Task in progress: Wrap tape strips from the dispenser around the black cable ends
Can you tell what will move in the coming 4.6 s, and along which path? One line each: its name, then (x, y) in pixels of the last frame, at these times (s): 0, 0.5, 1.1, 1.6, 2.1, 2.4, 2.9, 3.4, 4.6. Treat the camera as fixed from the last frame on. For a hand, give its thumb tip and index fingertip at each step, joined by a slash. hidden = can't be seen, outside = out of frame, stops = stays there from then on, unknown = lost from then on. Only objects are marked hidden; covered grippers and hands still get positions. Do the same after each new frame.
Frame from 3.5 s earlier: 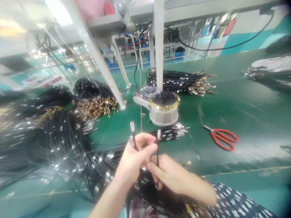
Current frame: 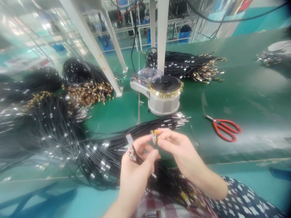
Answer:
black cable with silver connector: (154, 140) (154, 141) (154, 145) (153, 142) (152, 141) (153, 145) (157, 145) (155, 148) (163, 146)
bunch of black cables with silver connectors: (135, 153) (134, 152) (135, 146) (136, 146) (134, 146) (133, 146) (138, 149) (136, 149) (145, 139)
yellow tape strip: (156, 134) (156, 135) (155, 139) (155, 140) (155, 140) (153, 144) (156, 143) (155, 147) hidden
left hand: (157, 149)/(152, 138) (156, 150)/(151, 139) (152, 142)/(152, 144) (158, 148)/(151, 150) (157, 147)/(151, 150) (156, 147)/(152, 150) (159, 146)/(158, 152) (159, 150)/(157, 154) (160, 138)/(168, 147)
right hand: (157, 143)/(161, 144) (156, 142)/(159, 144) (155, 146)/(158, 149) (157, 144)/(157, 145) (158, 143)/(159, 146) (156, 143)/(159, 151) (158, 143)/(159, 147) (156, 148)/(158, 150) (163, 134)/(165, 140)

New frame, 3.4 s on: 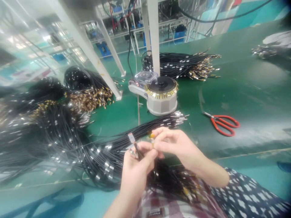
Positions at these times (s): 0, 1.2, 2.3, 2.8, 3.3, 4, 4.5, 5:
black cable with silver connector: (154, 146) (161, 144) hidden hidden hidden hidden hidden hidden
bunch of black cables with silver connectors: (136, 148) (144, 139) (142, 142) (143, 142) (144, 142) (141, 141) (139, 140) (138, 143)
yellow tape strip: hidden (158, 122) (158, 138) (157, 139) stops
left hand: (158, 147)/(156, 152) (158, 136)/(166, 145) (161, 142)/(155, 145) (162, 143)/(155, 145) (162, 142)/(156, 146) (155, 138)/(157, 148) (154, 138)/(157, 148) (152, 140)/(155, 149)
right hand: (155, 146)/(157, 148) (160, 133)/(163, 138) (160, 138)/(167, 135) (158, 139)/(169, 137) (158, 137)/(169, 137) (161, 136)/(169, 136) (160, 137)/(170, 137) (157, 137)/(159, 141)

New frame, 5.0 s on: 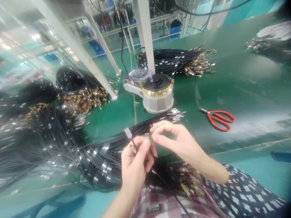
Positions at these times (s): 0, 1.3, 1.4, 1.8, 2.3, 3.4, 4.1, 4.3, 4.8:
black cable with silver connector: (147, 136) (148, 136) (148, 137) (149, 139) (158, 149) (163, 153) (164, 145) (166, 152) (170, 141)
bunch of black cables with silver connectors: (133, 144) (131, 142) (131, 142) (133, 141) (140, 144) (154, 140) (152, 146) (135, 136) (137, 147)
yellow tape strip: (151, 138) (148, 138) (148, 137) (149, 140) (157, 151) hidden hidden hidden (176, 129)
left hand: (148, 140)/(152, 148) (151, 140)/(151, 145) (151, 141)/(152, 146) (151, 142)/(153, 149) (159, 154)/(157, 162) (169, 147)/(166, 160) (157, 135)/(162, 142) (142, 132)/(147, 139) (155, 141)/(153, 144)
right hand: (153, 136)/(155, 140) (151, 135)/(154, 142) (150, 135)/(154, 142) (149, 140)/(153, 143) (153, 144)/(152, 148) (159, 141)/(158, 149) (165, 128)/(165, 135) (163, 138)/(165, 145) (177, 123)/(177, 120)

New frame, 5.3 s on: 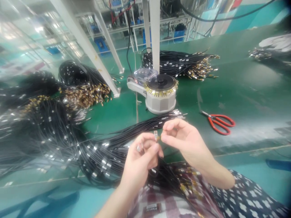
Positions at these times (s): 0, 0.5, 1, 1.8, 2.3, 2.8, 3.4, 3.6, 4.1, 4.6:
bunch of black cables with silver connectors: (140, 149) (140, 149) (140, 149) (139, 146) (138, 149) (137, 149) (140, 147) (145, 148) (159, 142) (158, 138)
black cable with silver connector: (156, 135) (157, 135) (157, 136) (156, 136) (153, 135) (152, 136) (155, 142) (158, 147) (181, 143) (183, 142)
yellow tape strip: (159, 138) (157, 139) (158, 139) (157, 139) (153, 138) (153, 139) (156, 145) (158, 150) (182, 147) (183, 143)
left hand: (160, 142)/(156, 140) (159, 144)/(155, 135) (160, 144)/(156, 136) (156, 137)/(155, 136) (157, 141)/(152, 144) (158, 143)/(151, 147) (159, 144)/(155, 152) (159, 154)/(156, 161) (167, 145)/(166, 147) (162, 141)/(164, 144)
right hand: (162, 138)/(169, 132) (160, 139)/(167, 132) (160, 137)/(167, 132) (159, 138)/(169, 135) (164, 134)/(163, 133) (158, 137)/(161, 140) (154, 143)/(154, 141) (156, 150)/(159, 150) (173, 125)/(168, 130) (176, 129)/(173, 138)

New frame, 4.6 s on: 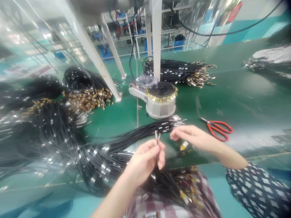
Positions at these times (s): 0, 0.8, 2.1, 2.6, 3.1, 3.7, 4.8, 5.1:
bunch of black cables with silver connectors: (158, 142) (163, 143) (153, 136) (153, 136) (152, 135) (155, 137) (139, 145) (134, 149)
yellow tape strip: hidden hidden hidden hidden (176, 84) (161, 132) (157, 129) (160, 138)
left hand: (162, 145)/(164, 149) (169, 144)/(163, 148) (159, 139)/(161, 144) unknown
right hand: (175, 134)/(173, 143) (160, 135)/(158, 137) (178, 83)/(176, 87) (177, 81)/(176, 84) (177, 87)/(178, 83) (162, 138)/(166, 140) (157, 132)/(161, 133) (160, 140)/(165, 141)

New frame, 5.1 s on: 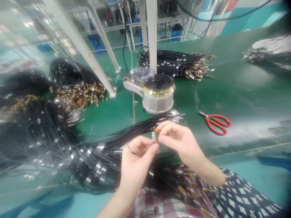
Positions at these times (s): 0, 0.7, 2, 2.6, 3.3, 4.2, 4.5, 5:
bunch of black cables with silver connectors: (130, 149) (130, 148) (136, 146) (134, 143) (133, 144) (155, 142) (153, 137) (151, 138)
black cable with silver connector: (154, 137) (154, 136) (151, 135) (152, 135) (154, 137) (177, 152) (177, 152) hidden
yellow tape strip: (157, 136) (156, 139) (154, 137) (152, 137) (155, 140) (182, 149) (182, 149) hidden
yellow tape strip: hidden hidden hidden hidden hidden (168, 117) (166, 129) (156, 139)
left hand: (158, 143)/(154, 147) (160, 144)/(155, 148) (157, 142)/(151, 145) (153, 140)/(154, 146) (159, 143)/(153, 148) (164, 146)/(164, 143) (154, 139)/(157, 145) (156, 143)/(152, 136)
right hand: (158, 138)/(162, 139) (156, 141)/(160, 142) (157, 137)/(159, 143) (155, 136)/(157, 144) (157, 139)/(159, 145) (173, 119)/(173, 118) (166, 134)/(171, 130) (155, 141)/(163, 138)

